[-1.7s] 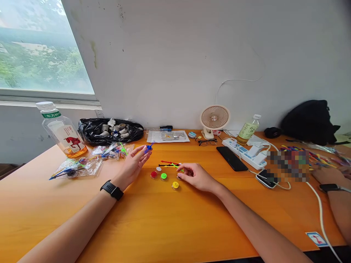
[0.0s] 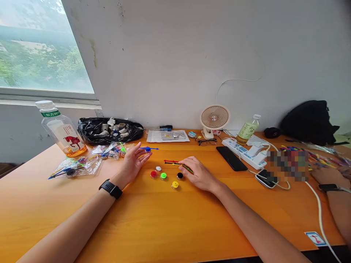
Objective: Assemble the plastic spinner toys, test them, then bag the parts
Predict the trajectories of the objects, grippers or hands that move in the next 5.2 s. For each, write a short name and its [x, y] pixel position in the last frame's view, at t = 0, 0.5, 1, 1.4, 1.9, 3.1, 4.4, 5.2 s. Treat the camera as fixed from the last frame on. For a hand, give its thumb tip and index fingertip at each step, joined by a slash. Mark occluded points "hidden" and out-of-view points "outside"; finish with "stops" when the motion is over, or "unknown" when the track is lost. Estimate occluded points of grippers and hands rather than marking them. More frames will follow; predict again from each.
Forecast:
blue arrow spinner: [148, 149] [147, 158] stops
black round spinner base: [180, 175] [180, 175] [180, 175] [180, 175] [180, 175] [180, 175] [171, 178] [172, 180]
black plastic arrow: [174, 164] [175, 165] [180, 169] [180, 159] [182, 158] [176, 165] [171, 176] [173, 179]
yellow round spinner base: [175, 184] [175, 184] [175, 184] [175, 184] [175, 184] [174, 167] stops
yellow plastic arrow: hidden [176, 167] [185, 168] [183, 169] [183, 169] hidden hidden hidden
green round spinner base: [163, 175] [163, 175] [163, 175] [163, 175] [167, 168] [170, 161] stops
red round spinner base: [154, 174] [154, 174] [154, 174] [156, 174] [159, 173] [164, 160] stops
white round spinner base: [159, 169] [159, 169] [159, 169] [160, 167] [162, 166] [166, 155] stops
left hand: [141, 144]/[143, 147] [152, 153]/[150, 152] [152, 157]/[152, 152] [173, 185]/[175, 169] [169, 174]/[170, 163] [174, 184]/[175, 167] [173, 181]/[170, 181] [172, 185]/[173, 180]
right hand: [181, 168]/[177, 164] [184, 166]/[179, 164] [183, 168]/[180, 169] [186, 161]/[184, 162] [189, 159]/[187, 160] [182, 169]/[180, 169] [175, 179]/[175, 182] [176, 183]/[174, 181]

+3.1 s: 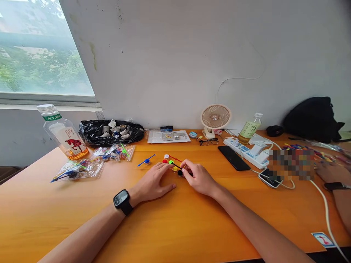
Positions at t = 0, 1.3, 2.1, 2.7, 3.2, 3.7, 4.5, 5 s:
black round spinner base: [180, 173] [173, 180] [174, 182] stops
black plastic arrow: [177, 166] [172, 178] [174, 180] stops
yellow plastic arrow: hidden hidden hidden [185, 169] [188, 173] [186, 167] [188, 156] [185, 160]
left hand: [175, 185]/[176, 168] [175, 182]/[172, 182] [174, 186]/[174, 181] [174, 184]/[177, 167] [164, 170]/[172, 165] [166, 165]/[170, 164] stops
right hand: [183, 170]/[181, 170] [177, 180]/[176, 183] [177, 184]/[176, 183] [183, 165]/[184, 166] [186, 162]/[188, 167] [192, 169]/[192, 172] [192, 159]/[188, 158] [188, 162]/[188, 164]

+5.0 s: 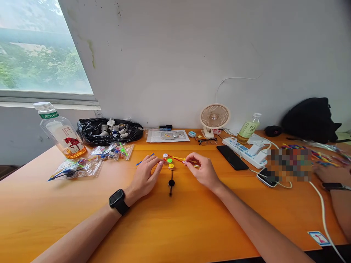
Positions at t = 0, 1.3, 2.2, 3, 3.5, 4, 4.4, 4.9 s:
yellow round spinner base: [171, 166] [180, 179] [178, 179] [170, 178] [169, 179] [172, 188] [174, 197] [174, 197]
yellow plastic arrow: [183, 160] [185, 174] [179, 171] [171, 175] [169, 177] [173, 180] [171, 180] [174, 197]
left hand: [163, 163]/[166, 166] [164, 164]/[166, 168] [163, 169]/[166, 163] [172, 181]/[174, 174] [173, 181]/[170, 178] [173, 183]/[170, 185] [174, 186]/[170, 182] [164, 167]/[167, 168]
right hand: [186, 162]/[186, 163] [192, 167]/[189, 173] [185, 169]/[181, 171] [174, 176]/[171, 177] [175, 179]/[172, 182] [178, 182]/[175, 185] [178, 173]/[176, 171] [185, 159]/[181, 160]

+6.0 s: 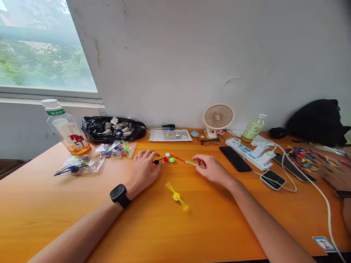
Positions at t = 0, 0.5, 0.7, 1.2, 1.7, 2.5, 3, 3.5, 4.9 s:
green round spinner base: [172, 160] [172, 160] [172, 160] [172, 160] [172, 160] [172, 160] [172, 160] [172, 160] [175, 181]
green plastic arrow: [197, 165] [190, 163] [192, 162] [189, 161] [188, 155] [182, 159] [180, 162] [178, 160] [182, 175]
left hand: [161, 162]/[161, 158] [157, 161]/[156, 157] [157, 161]/[156, 159] [159, 162]/[159, 158] [155, 162]/[159, 158] [164, 161]/[166, 159] [163, 162]/[167, 155] [164, 163]/[168, 156] [170, 172]/[173, 167]
right hand: [197, 165]/[194, 163] [191, 163]/[189, 164] [190, 164]/[188, 165] [188, 165]/[183, 163] [190, 159]/[186, 160] [192, 163]/[186, 162] [191, 166]/[182, 166] [189, 167]/[181, 167] [192, 168]/[192, 176]

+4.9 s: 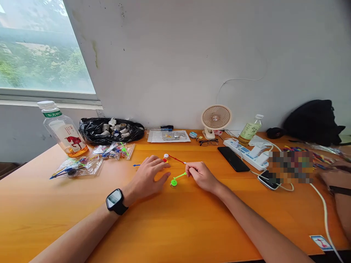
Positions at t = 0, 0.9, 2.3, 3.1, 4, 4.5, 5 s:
green round spinner base: [174, 183] [174, 183] [174, 182] [174, 182] hidden hidden [156, 228]
green plastic arrow: [180, 176] [171, 182] [174, 181] [174, 181] [174, 181] [166, 198] [150, 229]
left hand: [169, 173]/[172, 168] [174, 185]/[175, 186] [170, 172]/[170, 171] [168, 167]/[170, 164] [165, 165]/[166, 167] [160, 167]/[162, 163] [160, 160]/[162, 159]
right hand: [190, 169]/[191, 177] [181, 181]/[178, 182] [185, 162]/[184, 165] [186, 159]/[186, 169] [169, 200]/[168, 199] unknown

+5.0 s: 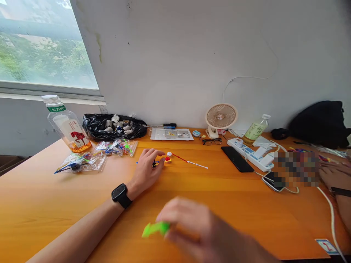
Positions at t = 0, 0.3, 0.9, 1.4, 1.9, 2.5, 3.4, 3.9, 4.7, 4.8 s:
black round spinner base: [155, 164] [155, 164] [155, 164] [155, 164] [155, 164] [142, 164] stops
green round spinner base: [163, 228] [179, 165] [179, 176] stops
green plastic arrow: [156, 229] [177, 163] [179, 175] stops
white plastic arrow: [197, 164] [197, 164] [197, 164] [197, 163] [197, 163] [200, 159] [200, 156] [200, 160] [176, 154] [176, 154]
left hand: [164, 159]/[166, 157] [162, 156]/[163, 157] [164, 158]/[166, 160] [165, 158]/[166, 160] [162, 164]/[162, 165] [161, 167]/[174, 159] [158, 167]/[172, 155] [162, 165]/[169, 160] [160, 167]/[170, 160] [158, 168]/[169, 160]
right hand: [170, 248]/[150, 254] [180, 168]/[180, 168] [189, 165]/[190, 163] [200, 156]/[205, 174] [200, 165]/[200, 167] [200, 162]/[196, 161] [201, 160]/[194, 154] [194, 161]/[193, 156] [183, 155]/[180, 156] [182, 156]/[180, 156]

